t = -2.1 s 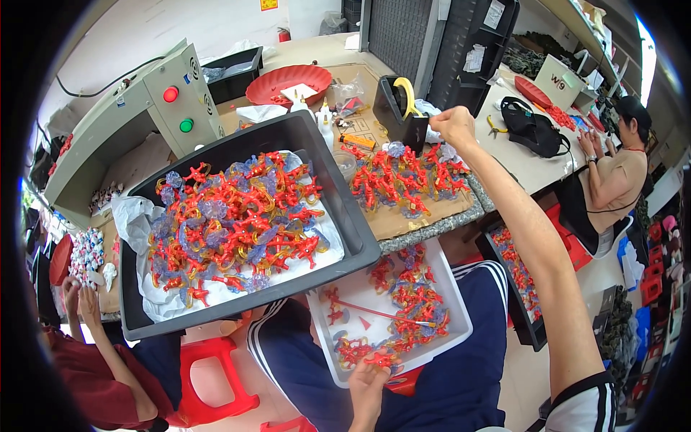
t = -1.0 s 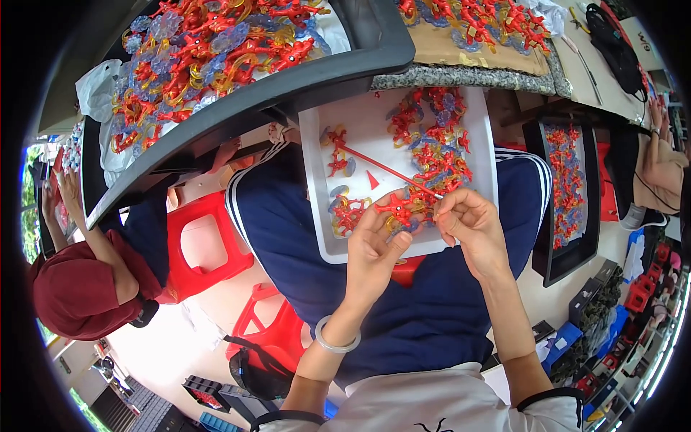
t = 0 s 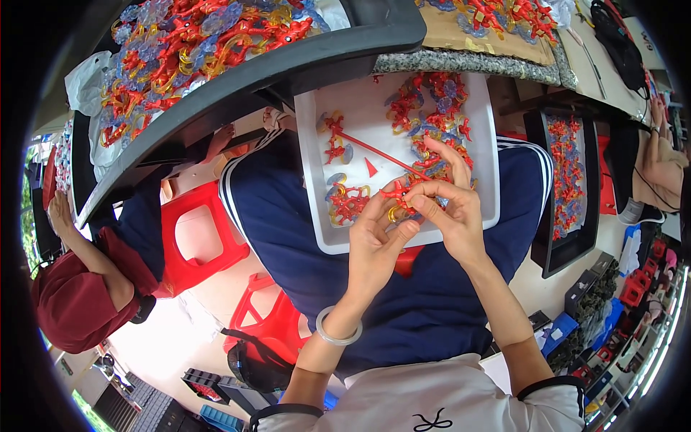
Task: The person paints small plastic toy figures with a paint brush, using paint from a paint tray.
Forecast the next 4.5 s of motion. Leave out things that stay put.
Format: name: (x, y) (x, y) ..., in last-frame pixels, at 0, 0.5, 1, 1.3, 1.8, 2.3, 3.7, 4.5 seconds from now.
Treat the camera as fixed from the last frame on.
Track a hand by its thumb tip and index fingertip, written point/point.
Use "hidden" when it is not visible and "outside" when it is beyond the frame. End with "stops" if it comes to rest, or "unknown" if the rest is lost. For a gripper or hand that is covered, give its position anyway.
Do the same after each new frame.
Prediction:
red-handled paint brush: (389, 159) (389, 159) (389, 159) (389, 159) (389, 159) (389, 159) (389, 159) (391, 140)
red toy figure with blue base: (401, 199) (403, 202) (412, 208) (418, 211) (409, 211) (409, 212) hidden hidden
left hand: (419, 222)/(398, 182) (424, 227)/(402, 184) (425, 234)/(407, 191) (426, 239)/(412, 194) (417, 240)/(403, 193) (416, 245)/(396, 196) (355, 201)/(344, 179) (281, 243)/(251, 251)
right hand: (412, 204)/(409, 197) (409, 205)/(409, 199) (422, 211)/(411, 175) (414, 223)/(404, 180) (420, 216)/(406, 175) (418, 225)/(405, 182) (499, 109)/(506, 97) (407, 166)/(423, 145)

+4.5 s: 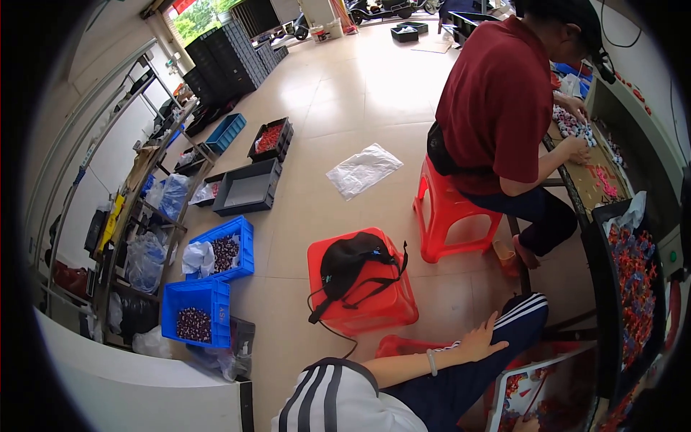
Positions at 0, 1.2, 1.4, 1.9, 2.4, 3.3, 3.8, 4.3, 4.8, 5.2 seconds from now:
red-handled paint brush: (533, 401) outside outside outside outside outside outside outside outside outside
red toy figure with blue base: hidden (530, 365) (529, 360) (530, 362) (521, 412) (522, 414) (520, 416) stops
left hand: (506, 342)/(495, 311) (528, 381)/(541, 375) (529, 375)/(542, 368) (528, 374)/(544, 369) (518, 422)/(543, 414) outside/(542, 419) outside/(541, 422) outside/(538, 423) stops
right hand: (521, 413)/(531, 419) outside outside outside (534, 431)/(543, 425) outside outside outside outside outside

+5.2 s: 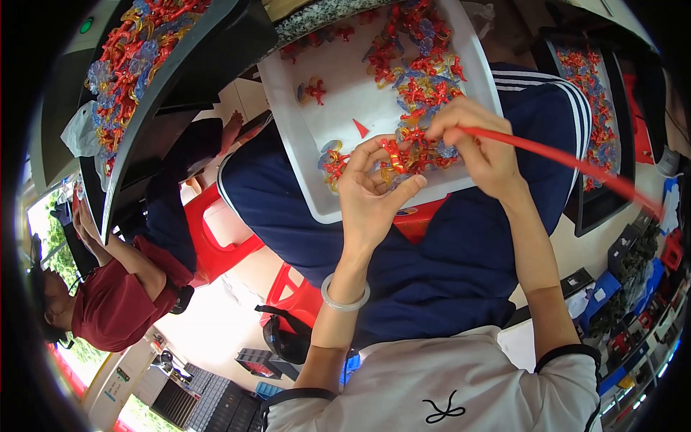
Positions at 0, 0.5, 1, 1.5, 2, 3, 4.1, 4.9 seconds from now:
red-handled paint brush: (529, 147) (522, 166) (533, 140) (530, 115) (532, 129) (511, 126) (514, 168) (520, 135)
red toy figure with blue base: (394, 159) (394, 176) (399, 172) (400, 169) (402, 170) (379, 161) (379, 152) (388, 157)
left hand: (422, 179)/(394, 138) (405, 173)/(390, 143) (405, 174)/(402, 143) (402, 184)/(403, 144) (408, 179)/(406, 146) (406, 178)/(381, 137) (393, 169)/(382, 128) (410, 176)/(389, 134)
right hand: (444, 133)/(440, 135) (444, 172)/(432, 169) (433, 169)/(435, 170) (448, 172)/(442, 171) (459, 165)/(440, 167) (471, 131)/(440, 137) (441, 166)/(428, 152) (443, 159)/(429, 166)

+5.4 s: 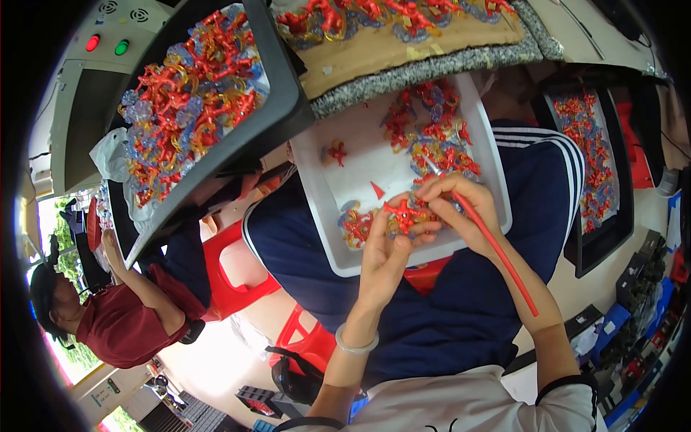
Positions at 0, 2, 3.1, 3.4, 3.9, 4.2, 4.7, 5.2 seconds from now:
red-handled paint brush: (486, 232) (500, 222) (546, 197) (548, 198) (559, 202) (555, 206) (547, 202) (525, 210)
red toy figure with blue base: (405, 216) (419, 206) hidden hidden hidden hidden hidden hidden
left hand: (408, 231)/(405, 195) (427, 229)/(409, 189) (391, 139)/(380, 119) (457, 86)/(435, 62) (413, 128)/(399, 113) (360, 75)/(349, 56) (375, 166)/(367, 142) (386, 167)/(383, 147)
right hand: (435, 202)/(428, 198) (440, 204)/(464, 195) (505, 154)/(514, 156) (507, 152)/(517, 158) (518, 154)/(525, 163) (510, 153)/(520, 163) (492, 158)/(503, 167) (464, 168)/(475, 170)

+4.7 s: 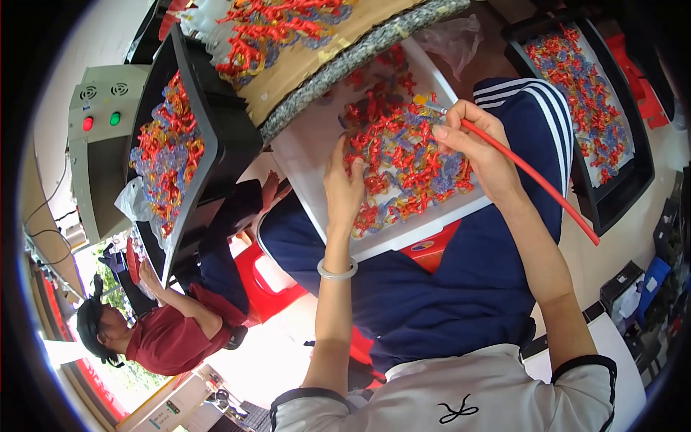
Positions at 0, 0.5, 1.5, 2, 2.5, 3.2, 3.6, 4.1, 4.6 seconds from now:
red-handled paint brush: (516, 160) (497, 174) (475, 172) (492, 154) (462, 208) (459, 169) (468, 172) (468, 162) (449, 191)
red toy figure with blue base: hidden (358, 152) (390, 204) (401, 210) (384, 207) (382, 203) (383, 203) (386, 203) (389, 197)
left hand: (357, 161)/(345, 141) (365, 160)/(357, 142) (399, 216)/(390, 192) (398, 226)/(398, 184) (390, 218)/(379, 180) (395, 217)/(376, 190) (399, 215)/(375, 194) (402, 216)/(376, 196) (397, 214)/(380, 182)
right hand: (438, 129)/(457, 135) (420, 145)/(434, 145) (401, 209)/(408, 203) (416, 160)/(412, 161) (397, 205)/(413, 191) (414, 173)/(394, 162) (407, 203)/(402, 202) (420, 170)/(416, 177) (402, 194)/(414, 184)

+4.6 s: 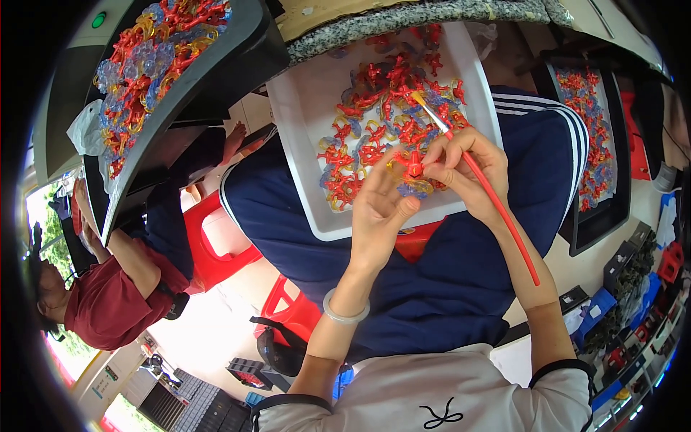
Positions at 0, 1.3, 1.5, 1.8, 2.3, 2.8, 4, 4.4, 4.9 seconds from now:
red-handled paint brush: (484, 181) (532, 155) (530, 146) (534, 167) (521, 234) (522, 224) (487, 180) (477, 190) (511, 164)
red toy figure with blue base: (413, 172) (406, 188) (407, 189) (403, 188) (394, 178) (386, 176) (391, 171) (406, 174) (393, 169)
left hand: (423, 192)/(401, 152) (404, 198)/(403, 176) (405, 197)/(409, 179) (406, 193)/(401, 179) (398, 187)/(386, 168) (394, 190)/(382, 171) (411, 190)/(385, 162) (419, 195)/(384, 159) (401, 189)/(384, 158)
right hand: (429, 171)/(448, 164) (476, 178)/(453, 183) (474, 177)/(451, 184) (453, 191)/(443, 191) (424, 201)/(432, 187) (420, 196)/(426, 187) (450, 157)/(443, 155) (418, 166)/(442, 157) (484, 152)/(453, 125)

